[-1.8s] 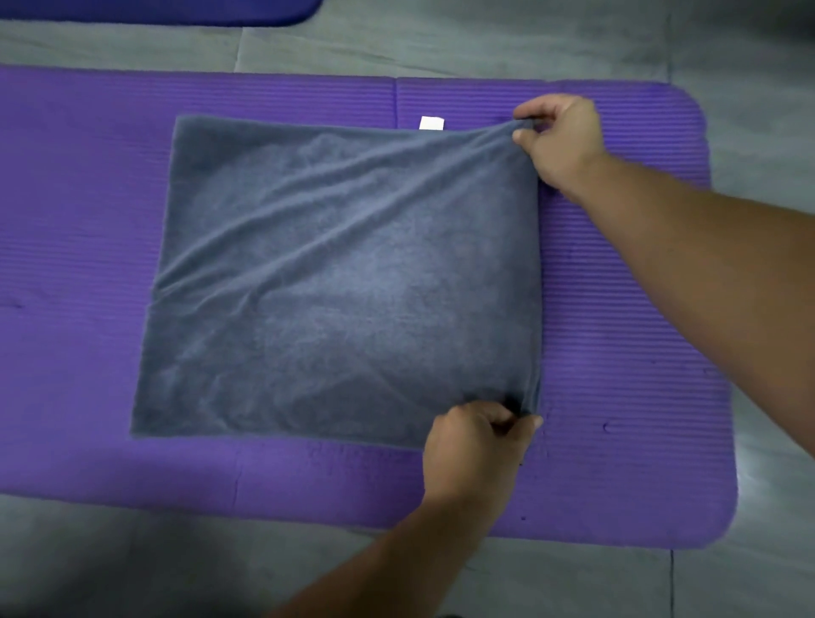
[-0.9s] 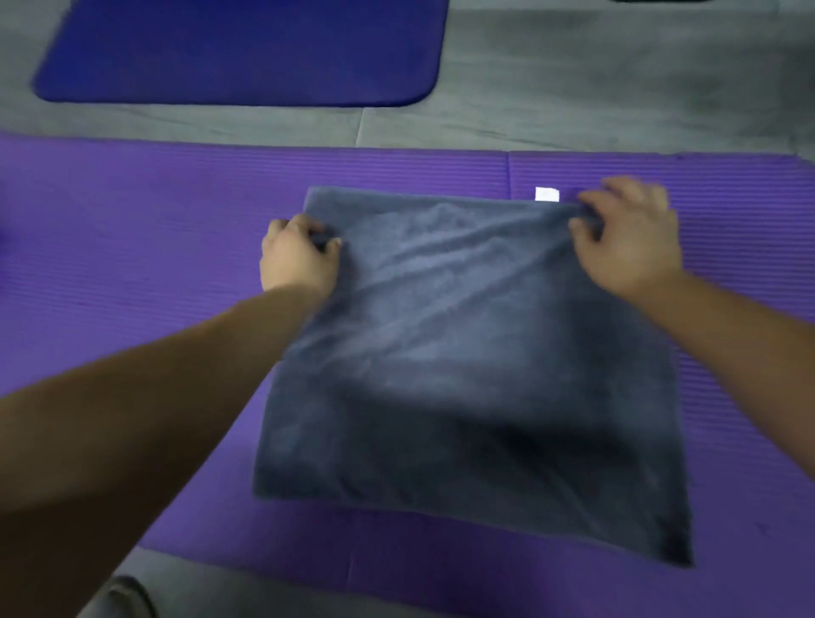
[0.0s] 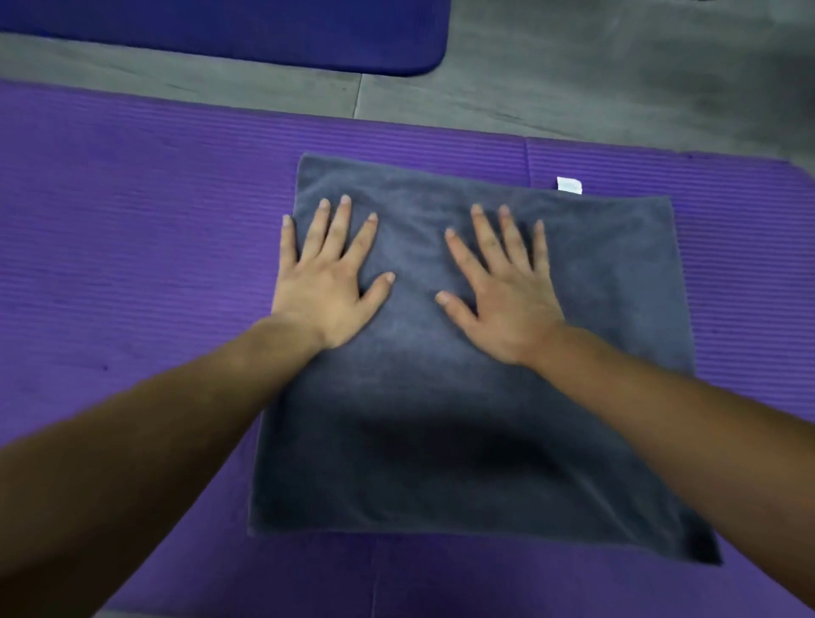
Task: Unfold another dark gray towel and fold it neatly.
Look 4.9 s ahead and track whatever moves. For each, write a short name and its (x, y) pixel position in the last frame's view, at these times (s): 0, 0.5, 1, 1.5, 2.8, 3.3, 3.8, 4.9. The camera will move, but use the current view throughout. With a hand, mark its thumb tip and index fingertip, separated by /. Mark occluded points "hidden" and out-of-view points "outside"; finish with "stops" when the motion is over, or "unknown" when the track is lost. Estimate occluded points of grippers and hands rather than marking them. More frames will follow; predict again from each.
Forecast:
dark gray towel with dumbbell logo: (481, 347) (491, 353) (491, 353) (479, 364) (582, 353) (595, 349) (575, 347) (476, 340)
left hand: (388, 273)/(369, 216) (326, 396)/(320, 355) (315, 423)/(286, 393) (288, 462)/(251, 482) (671, 544)/(669, 571) (754, 547)/(736, 588) (568, 347)/(537, 324) (327, 370)/(270, 371)
right hand: (442, 295)/(455, 233) (448, 379)/(446, 347) (469, 533)/(478, 518) (309, 190)/(312, 169) (690, 135)/(685, 151) (707, 202)/(700, 183) (674, 260)/(702, 244) (454, 262)/(467, 227)

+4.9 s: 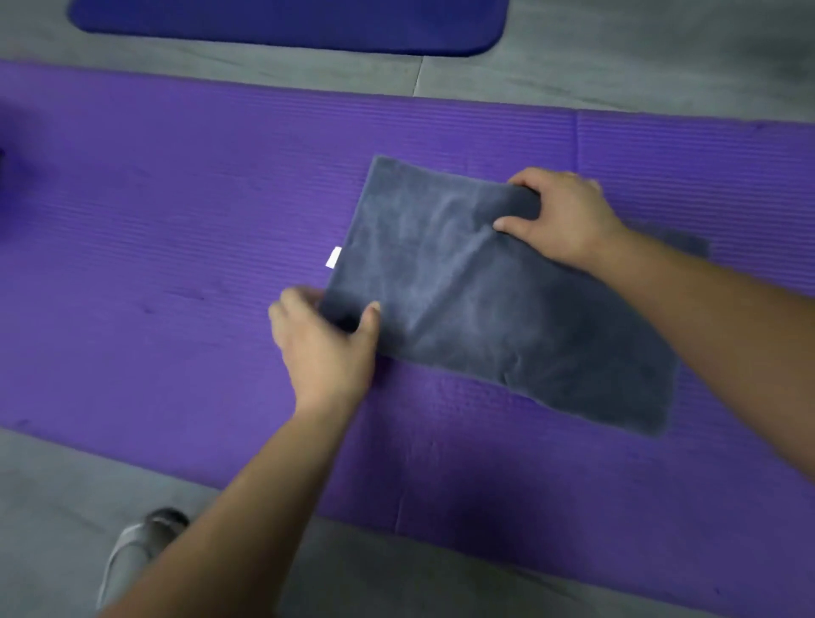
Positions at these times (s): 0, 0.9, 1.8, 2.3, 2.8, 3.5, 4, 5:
dark gray towel with dumbbell logo: (509, 293) (506, 291) (517, 313) (510, 310) (515, 309) (517, 283) (521, 259) (519, 260)
left hand: (374, 307)/(328, 304) (375, 251)/(341, 262) (450, 286)/(434, 241) (405, 260)/(382, 210) (429, 402)/(417, 376) (421, 313)/(418, 306) (444, 203)/(435, 203) (413, 253)/(412, 205)
right hand: (494, 223)/(510, 193) (624, 327)/(646, 343) (619, 311)/(643, 265) (628, 295)/(655, 246) (567, 441)/(580, 410) (615, 325)/(619, 324) (597, 225)/(604, 221) (620, 275)/(627, 232)

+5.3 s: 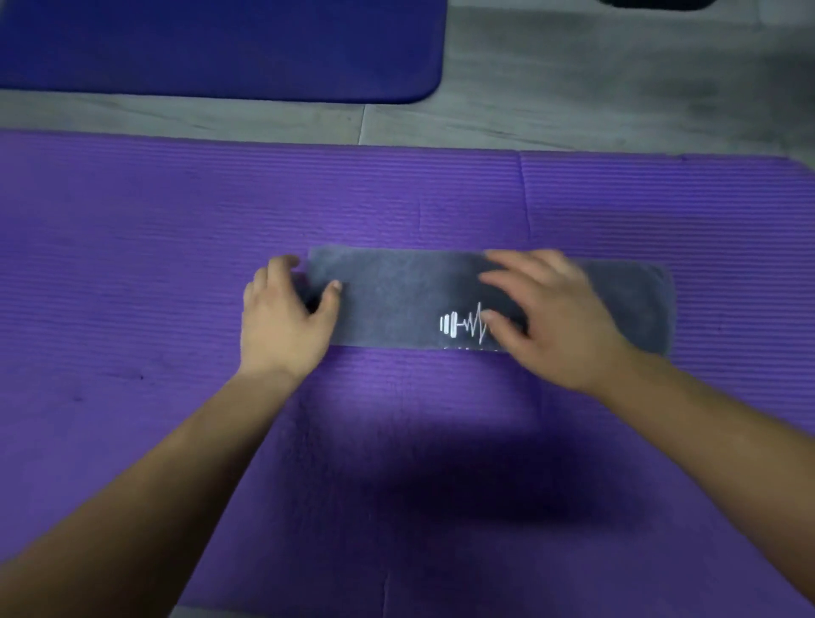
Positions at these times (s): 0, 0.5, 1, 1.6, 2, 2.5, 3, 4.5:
dark gray towel with dumbbell logo: (486, 303) (495, 305) (540, 292) (554, 304) (553, 304) (525, 303) (561, 303) (524, 362)
left hand: (337, 281)/(299, 267) (344, 273)/(330, 283) (506, 343)/(488, 269) (511, 318)/(503, 268) (500, 303)/(456, 241) (472, 287)/(431, 288) (563, 300)/(559, 265) (546, 317)/(506, 311)
right hand: (486, 312)/(486, 276) (405, 329)/(404, 283) (558, 265)/(544, 248) (533, 346)/(542, 284) (527, 355)/(540, 294) (492, 339)/(502, 301) (591, 299)/(586, 281) (551, 344)/(529, 314)

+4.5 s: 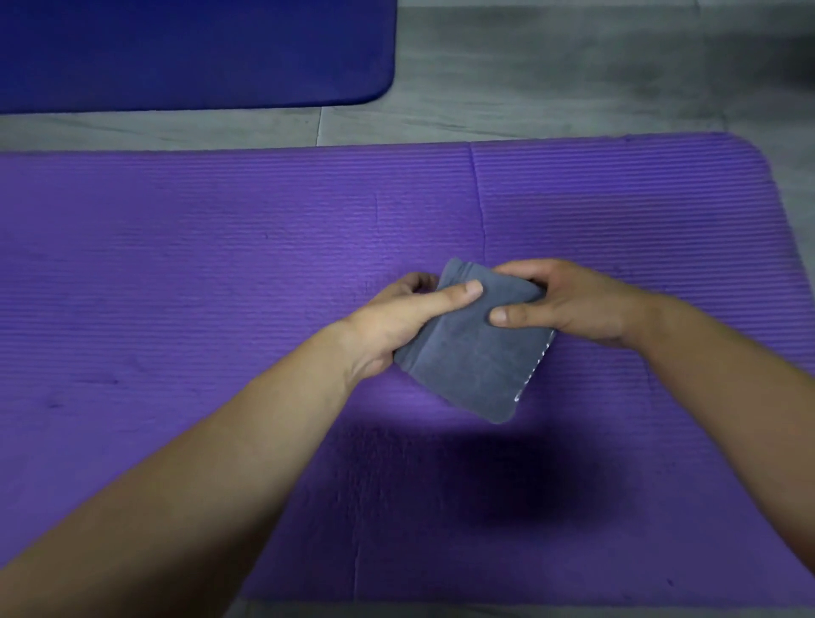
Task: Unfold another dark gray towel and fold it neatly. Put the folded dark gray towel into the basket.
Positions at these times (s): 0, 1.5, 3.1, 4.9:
dark gray towel with dumbbell logo: (476, 342) hidden outside outside

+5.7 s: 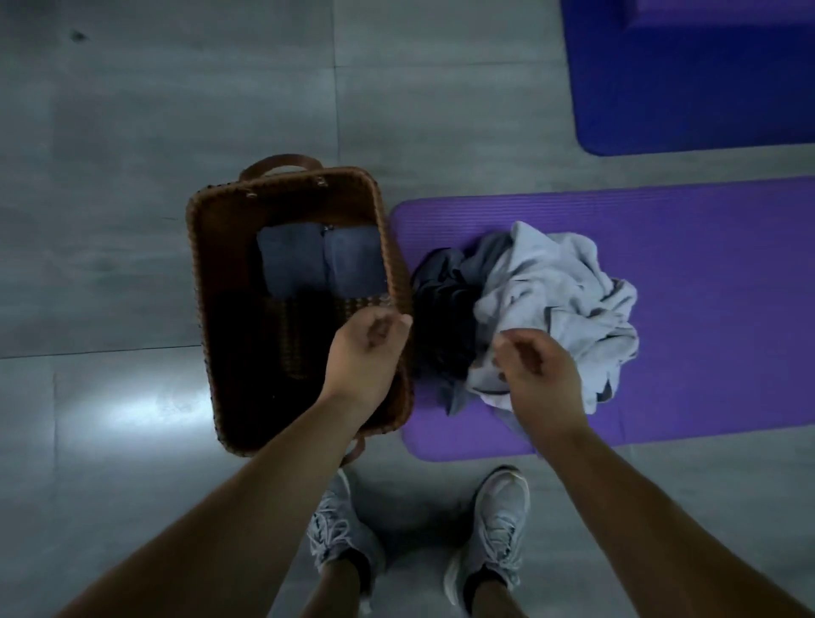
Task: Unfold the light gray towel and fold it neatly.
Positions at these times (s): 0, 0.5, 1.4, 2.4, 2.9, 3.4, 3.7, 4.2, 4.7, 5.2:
light gray towel: (555, 312) (540, 309) (553, 320) (671, 347) (793, 338) (757, 332) (759, 339) (777, 334) (795, 330) outside
left hand: (405, 317)/(406, 325) (543, 369)/(518, 326) (613, 390)/(602, 338) outside outside outside outside outside outside outside
right hand: (496, 340)/(498, 344) (563, 379)/(562, 338) (608, 378)/(595, 363) outside outside outside outside outside outside outside

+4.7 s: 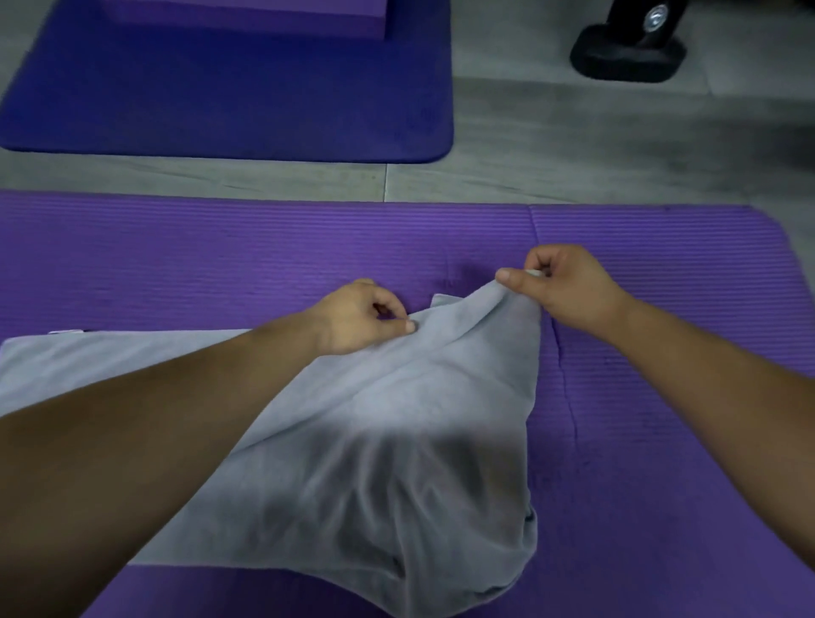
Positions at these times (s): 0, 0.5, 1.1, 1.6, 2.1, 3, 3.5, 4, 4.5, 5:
light gray towel: (312, 446) (318, 447) (363, 429) (375, 419) (382, 414) (427, 403) (474, 428) (466, 434) (474, 418) (478, 411)
left hand: (412, 327)/(401, 324) (465, 283)/(462, 288) (443, 255)/(432, 248) (485, 309)/(459, 270) (501, 323)/(467, 279) (588, 388)/(564, 334) (595, 413)/(567, 355) (467, 308)/(451, 280) (461, 261)/(457, 270) (450, 265)/(443, 265)
right hand: (495, 274)/(534, 287) (487, 278)/(513, 294) (596, 260)/(598, 269) (631, 271)/(625, 274) (640, 284)/(649, 301) (699, 374)/(713, 394) (769, 445)/(789, 487) (657, 270)/(668, 288) (703, 246)/(716, 257) (708, 258)/(707, 245)

